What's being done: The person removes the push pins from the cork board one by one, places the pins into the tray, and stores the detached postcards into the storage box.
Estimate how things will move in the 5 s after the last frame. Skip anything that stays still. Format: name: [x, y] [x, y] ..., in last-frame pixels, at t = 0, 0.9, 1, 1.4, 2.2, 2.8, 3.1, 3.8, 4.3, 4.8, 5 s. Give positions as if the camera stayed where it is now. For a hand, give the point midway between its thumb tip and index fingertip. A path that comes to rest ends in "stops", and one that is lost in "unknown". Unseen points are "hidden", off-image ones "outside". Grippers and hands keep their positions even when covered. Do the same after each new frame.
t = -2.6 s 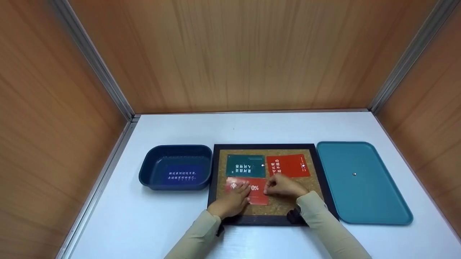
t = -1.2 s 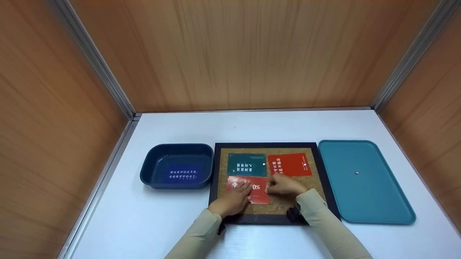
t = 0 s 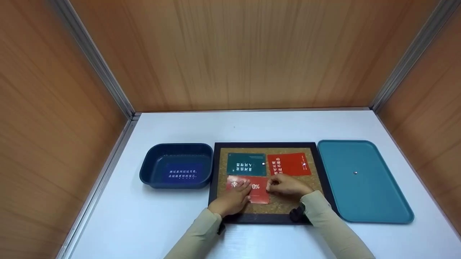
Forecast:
silver push pin: [267, 190] [276, 181] [278, 179] [291, 173] [318, 165] [335, 163] [344, 164] [350, 170] [355, 175] stops
right hand: [264, 191] [273, 182] [276, 181] [288, 173] [316, 166] [333, 163] [341, 164] [348, 171] [352, 176] [355, 178] [356, 179]

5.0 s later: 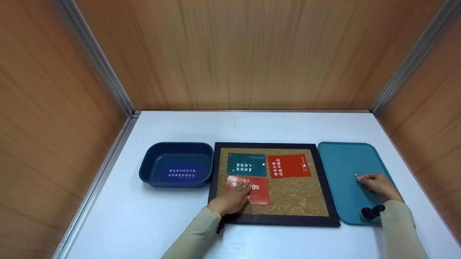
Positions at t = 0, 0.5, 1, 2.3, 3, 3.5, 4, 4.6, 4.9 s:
right hand: [356, 181] [355, 182] [355, 182] [355, 165] [327, 159] [309, 161] [291, 166] [277, 172] [274, 174]

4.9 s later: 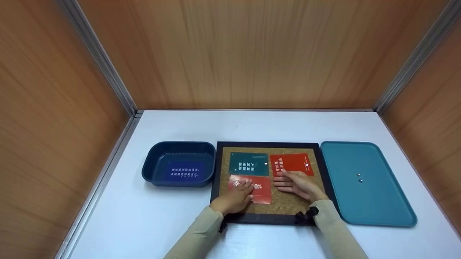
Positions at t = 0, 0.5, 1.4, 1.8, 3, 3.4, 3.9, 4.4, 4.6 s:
right hand: [276, 173] [274, 176] [273, 176] [273, 176] [267, 178] [265, 182] [265, 185] stops

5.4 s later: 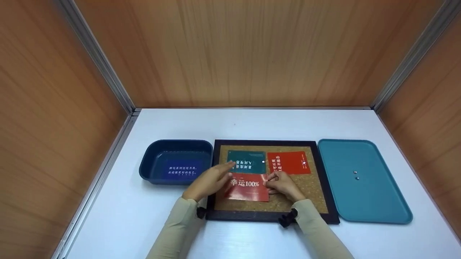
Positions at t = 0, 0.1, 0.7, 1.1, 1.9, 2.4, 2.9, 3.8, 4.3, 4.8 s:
left hand: [230, 169] [225, 164] [190, 149] [172, 147] [146, 151] [143, 157] [140, 159] stops

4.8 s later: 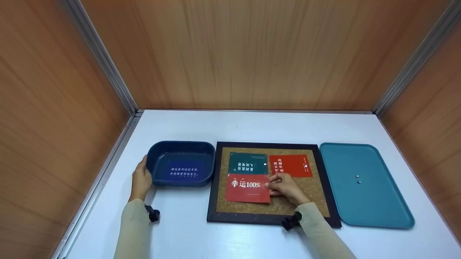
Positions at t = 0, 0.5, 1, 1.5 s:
red postcard printed 幸运100%: [248, 189] [245, 183] [239, 175] hidden
right hand: [263, 184] [261, 179] [255, 171] unknown

